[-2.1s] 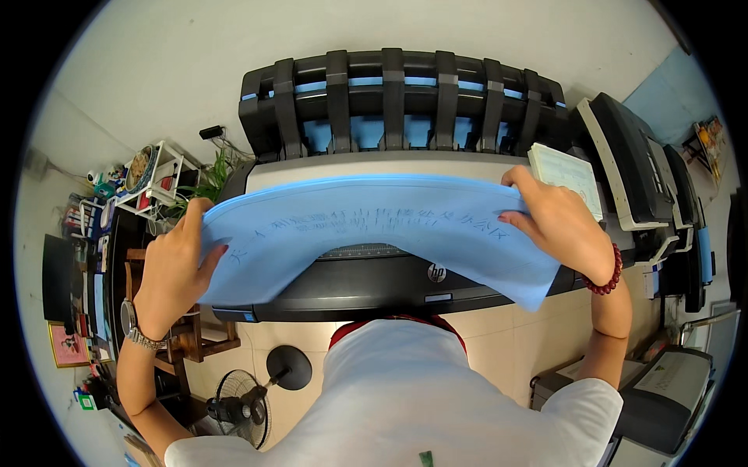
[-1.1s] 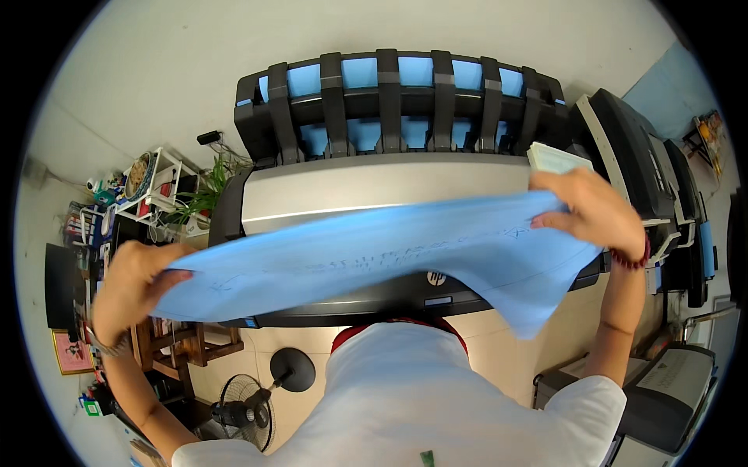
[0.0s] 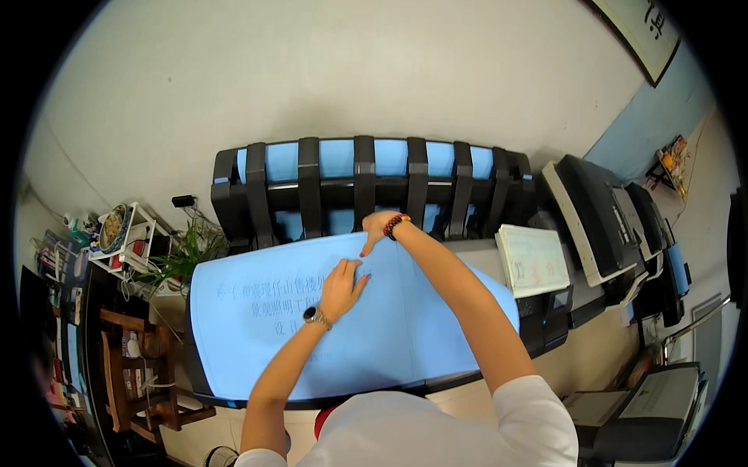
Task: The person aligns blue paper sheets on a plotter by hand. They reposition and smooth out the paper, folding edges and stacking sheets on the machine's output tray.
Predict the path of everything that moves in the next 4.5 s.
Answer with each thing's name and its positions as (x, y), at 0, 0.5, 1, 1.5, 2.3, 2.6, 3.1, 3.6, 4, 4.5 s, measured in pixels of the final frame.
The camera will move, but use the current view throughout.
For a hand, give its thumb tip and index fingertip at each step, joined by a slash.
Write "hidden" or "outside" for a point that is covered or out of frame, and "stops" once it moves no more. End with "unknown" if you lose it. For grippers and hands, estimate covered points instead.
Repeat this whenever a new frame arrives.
stack of blue sheets with printed title page: (327, 315) (345, 402) stops
large blue drawing sheet: (380, 160) (378, 157) (354, 157) (386, 60) (450, 187) (399, 231) (310, 271) (329, 305) (349, 314) (341, 313)
left hand: (367, 278)/(360, 265) (366, 281)/(360, 266) (366, 279)/(362, 267) (365, 278)/(360, 268) (349, 272)/(347, 256) (297, 291)/(333, 273) (207, 334)/(205, 324) (205, 343)/(208, 339) (224, 351)/(193, 354) (386, 391)/(402, 369)
right hand: (366, 258)/(376, 236) (402, 161)/(411, 162) (401, 139)/(403, 137) (465, 12)/(467, 11) outside (423, 21)/(407, 22) (440, 212)/(438, 188) (474, 314)/(474, 306) (458, 342)/(462, 339) (419, 368)/(421, 363)

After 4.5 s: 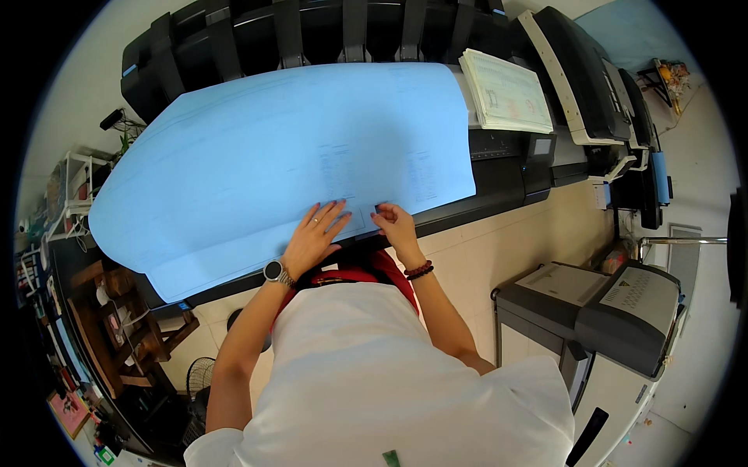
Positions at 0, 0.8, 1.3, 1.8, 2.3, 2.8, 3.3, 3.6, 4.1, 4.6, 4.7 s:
stack of blue sheets with printed title page: (228, 264) (228, 264) (228, 264) (228, 264) (274, 239) (214, 271) hidden hidden hidden (32, 241) (31, 241)
large blue drawing sheet: (269, 158) (261, 157) (259, 155) (259, 156) (311, 115) (342, 112) (218, 161) (252, 187) (284, 183) (291, 178) (289, 179)
left hand: (338, 247)/(351, 215) (326, 233)/(328, 219) (326, 229)/(326, 221) (314, 245)/(330, 222) (244, 235)/(243, 245) (139, 237)/(138, 225) (42, 322)/(44, 305) unknown
right hand: (375, 214)/(378, 208) (376, 209)/(373, 204) (379, 207)/(380, 204) (373, 177)/(375, 177) (490, 131)/(474, 107) (581, 199)/(580, 178) (502, 188)/(501, 178) (495, 191)/(496, 183) (495, 181)/(495, 174) (479, 166)/(485, 159) (477, 155)/(482, 146)

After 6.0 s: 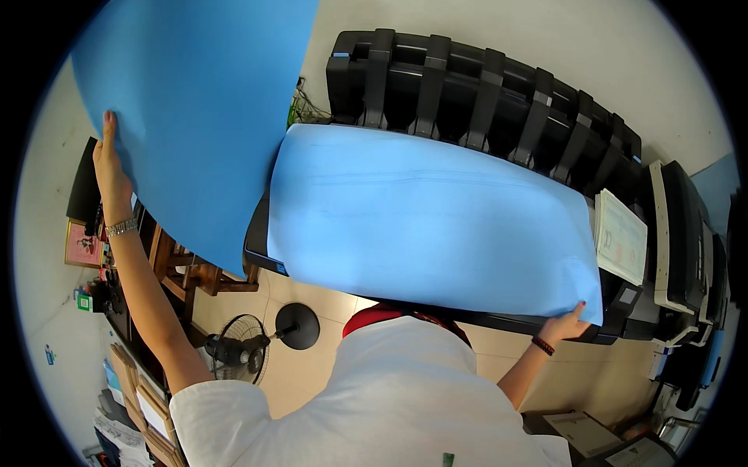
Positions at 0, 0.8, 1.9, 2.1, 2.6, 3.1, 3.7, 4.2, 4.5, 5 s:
stack of blue sheets with printed title page: (193, 111) (198, 111) (203, 110) (215, 105) (303, 85) (371, 181) (374, 180) (366, 179) (369, 180) (373, 180)
large blue drawing sheet: (432, 222) (446, 216) (431, 219) (428, 219) (452, 228) (483, 234) stops
left hand: (110, 117)/(118, 114) (111, 112)/(119, 110) (120, 112)/(133, 108) (140, 109)/(154, 106) (245, 152)/(248, 177) (366, 220)/(352, 233) (359, 202)/(354, 214) (364, 197)/(363, 204) (366, 198)/(364, 205) (370, 200)/(365, 203)
right hand: (586, 303)/(591, 303) (615, 250)/(625, 252) (561, 305)/(567, 305) (553, 307)/(561, 305) (540, 304)/(547, 304) (533, 304)/(540, 308) (531, 305)/(539, 310) (558, 314)/(568, 320) (569, 290)/(578, 288) (568, 271)/(575, 265)

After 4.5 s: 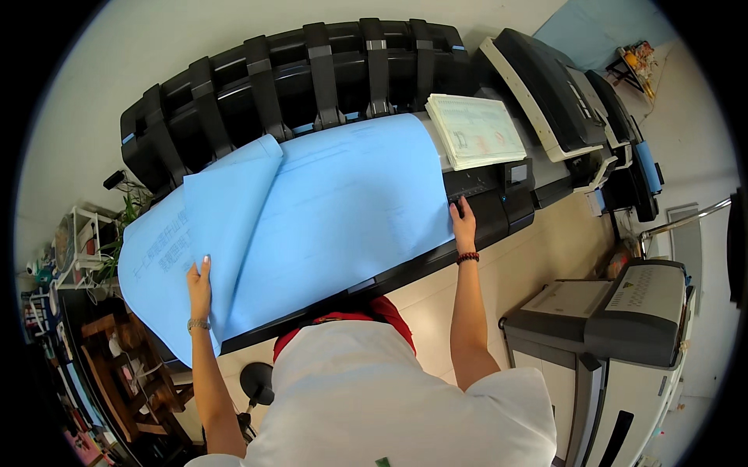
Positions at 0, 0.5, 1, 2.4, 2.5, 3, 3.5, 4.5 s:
stack of blue sheets with printed title page: (201, 239) (201, 239) (208, 239) (208, 242) (207, 244) (207, 242) (208, 241) (213, 253)
large blue drawing sheet: (333, 212) (332, 212) (334, 213) (318, 220) (316, 221) (319, 218) (322, 216) (336, 196)
left hand: (208, 257)/(213, 262) (208, 260)/(209, 263) (207, 258)/(208, 264) (199, 229)/(201, 249) (199, 229)/(201, 249) (199, 228)/(201, 248) (199, 228)/(199, 250) (267, 295)/(266, 287)
right hand: (451, 205)/(460, 196) (437, 190)/(442, 179) (435, 188)/(440, 182) (455, 190)/(448, 192) (458, 191)/(450, 192) (455, 193)/(450, 192) (456, 192)/(451, 192) (298, 181)/(293, 180)

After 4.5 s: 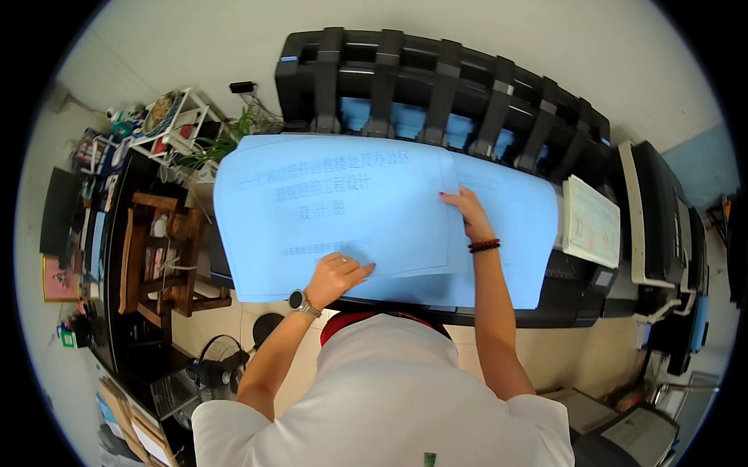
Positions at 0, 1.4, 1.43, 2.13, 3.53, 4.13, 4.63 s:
stack of blue sheets with printed title page: (333, 210) (347, 213) (347, 214) stops
left hand: (364, 274)/(369, 267) (400, 252)/(396, 259) (406, 249)/(395, 257) (415, 252)/(408, 260) (418, 241)/(407, 251) (417, 225)/(410, 237) (422, 232)/(410, 244)
right hand: (443, 192)/(436, 187) (401, 269)/(442, 232) (400, 269)/(443, 232) (410, 266)/(448, 238) (461, 264)/(464, 252) (460, 272)/(465, 263) (442, 249)/(430, 255)

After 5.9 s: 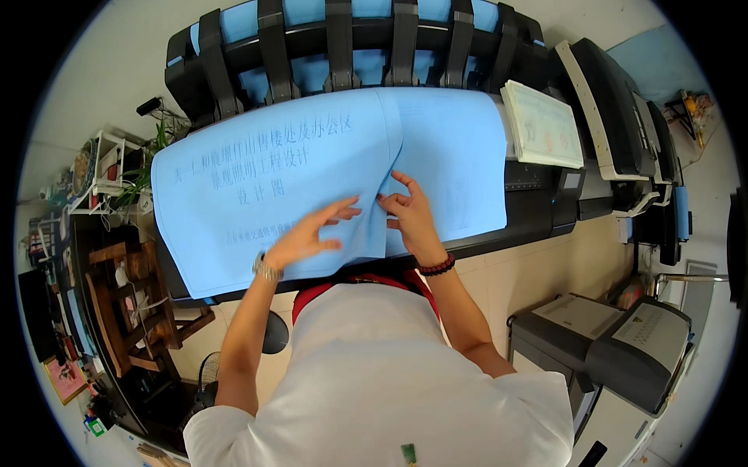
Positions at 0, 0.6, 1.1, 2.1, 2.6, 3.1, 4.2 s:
stack of blue sheets with printed title page: (278, 190) (282, 184) (277, 181) (277, 181) (277, 181) (316, 250) (67, 170)
large blue drawing sheet: (341, 68) (341, 68) (341, 5) outside hidden outside (377, 171)
left hand: (348, 250)/(355, 201) (290, 218)/(282, 221) (272, 195)/(267, 205) (276, 197)/(270, 207) (265, 187)/(263, 187) (237, 196)/(235, 214) (42, 292)/(55, 289)
right hand: (381, 196)/(391, 177) (374, 94)/(374, 83) outside unknown

